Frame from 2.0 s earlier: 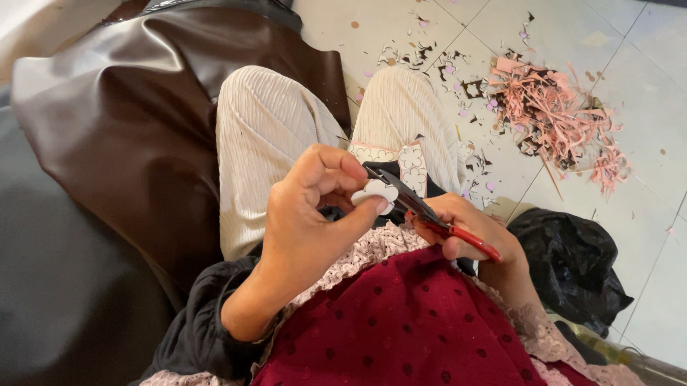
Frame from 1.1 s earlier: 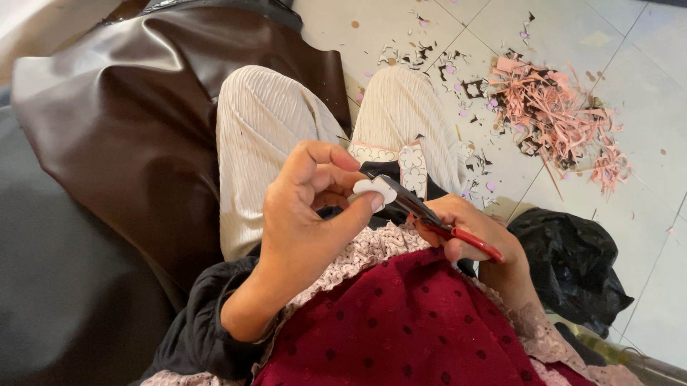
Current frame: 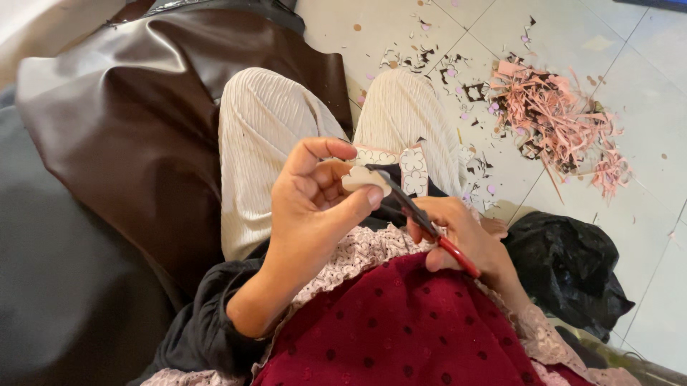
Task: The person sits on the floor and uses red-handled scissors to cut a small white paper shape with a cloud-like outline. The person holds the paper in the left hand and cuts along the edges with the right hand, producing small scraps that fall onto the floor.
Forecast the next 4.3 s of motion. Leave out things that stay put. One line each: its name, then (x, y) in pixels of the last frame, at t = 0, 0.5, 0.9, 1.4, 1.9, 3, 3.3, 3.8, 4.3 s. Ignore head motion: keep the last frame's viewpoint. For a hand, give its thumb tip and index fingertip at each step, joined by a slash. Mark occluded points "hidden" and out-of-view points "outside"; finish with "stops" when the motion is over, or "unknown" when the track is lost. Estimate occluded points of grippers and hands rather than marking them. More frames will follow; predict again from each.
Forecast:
red-handled scissors: (425, 223) (420, 219) (413, 215) (407, 210) (406, 202) (419, 228) (420, 226) (421, 228) (438, 199)
white cloud-shaped paper cutout: (366, 180) (368, 181) (367, 177) (367, 168) (379, 172) (354, 153) (355, 156) (361, 160) (354, 149)
left hand: (372, 193)/(350, 153) (376, 192)/(356, 159) (375, 187)/(355, 155) (372, 178)/(354, 152) (383, 182)/(369, 162) (348, 168)/(344, 138) (351, 170)/(348, 139) (358, 176)/(354, 146) (336, 157)/(342, 140)
right hand: (436, 268)/(423, 236) (438, 267)/(411, 238) (440, 254)/(409, 238) (434, 246)/(410, 240) (431, 242)/(414, 239) (420, 268)/(417, 241) (426, 268)/(416, 243) (435, 267)/(429, 252) (429, 241)/(426, 228)

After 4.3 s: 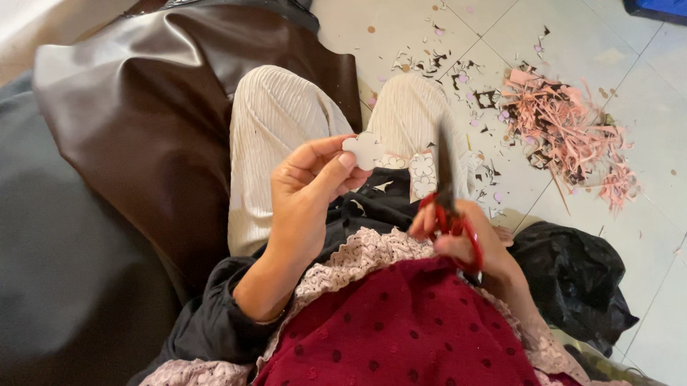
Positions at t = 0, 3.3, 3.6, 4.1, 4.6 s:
red-handled scissors: (445, 204) (413, 153) stops
white cloud-shaped paper cutout: (364, 150) hidden hidden (381, 119) (393, 133)
left hand: (345, 157)/(353, 141) (347, 153)/(347, 144) (344, 147)/(344, 134) (365, 124)/(385, 125) (370, 136)/(387, 148)

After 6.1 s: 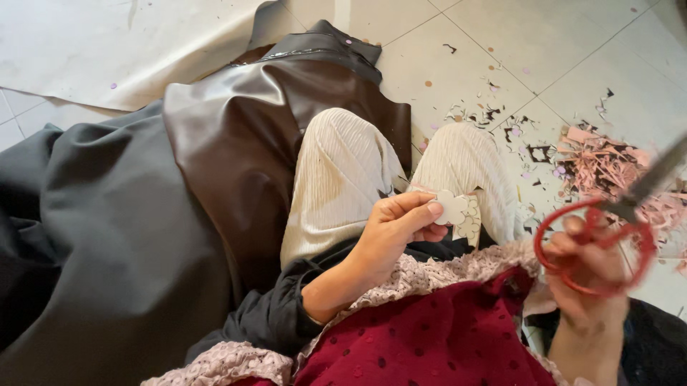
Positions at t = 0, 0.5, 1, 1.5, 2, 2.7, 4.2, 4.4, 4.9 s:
red-handled scissors: (620, 212) (576, 239) (560, 267) (513, 267) (489, 282) (489, 288) (488, 294) (488, 294) (497, 293)
white cloud-shaped paper cutout: (450, 208) (444, 205) (444, 213) (442, 217) (436, 213) (436, 212) (435, 215) (435, 215) (423, 210)
left hand: (433, 205)/(448, 207) (434, 213)/(443, 198) (435, 216)/(446, 210) (434, 223)/(445, 208) (426, 215)/(438, 197) (441, 225)/(441, 197) (440, 227)/(435, 195) (441, 228)/(434, 196) (426, 219)/(426, 202)
right hand: (583, 246)/(589, 220) (540, 285)/(564, 214) (498, 297)/(551, 230) (485, 292)/(491, 247) (472, 309)/(481, 264) (474, 314)/(477, 272) (468, 318)/(473, 274) (468, 319)/(473, 277) (483, 323)/(483, 276)

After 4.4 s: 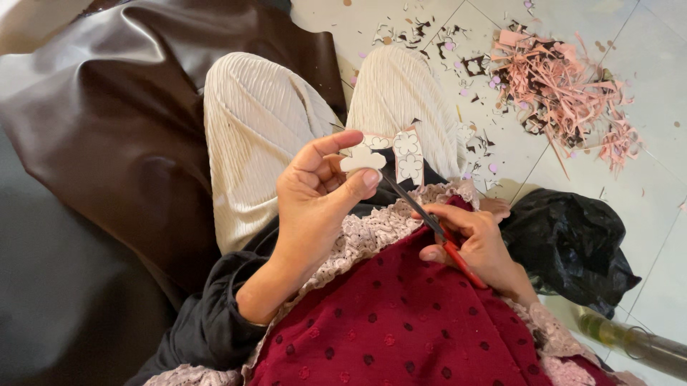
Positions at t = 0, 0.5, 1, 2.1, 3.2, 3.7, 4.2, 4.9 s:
red-handled scissors: (435, 226) (443, 222) (442, 221) (429, 209) (430, 220) (442, 221) (466, 165) (571, 150)
white cloud-shaped paper cutout: (363, 160) (350, 157) (363, 152) (360, 142) (362, 149) (357, 147) (406, 173) (513, 150)
left hand: (371, 174)/(360, 138) (354, 167)/(352, 147) (361, 169)/(356, 135) (357, 159)/(352, 126) (360, 169)/(355, 134) (355, 164)/(350, 133) (390, 182)/(391, 170) (349, 157)/(347, 143)
right hand: (419, 256)/(419, 212) (433, 256)/(429, 209) (431, 255)/(424, 208) (422, 245)/(414, 205) (420, 257)/(411, 215) (437, 259)/(423, 216) (417, 188)/(440, 145) (530, 162)/(562, 141)

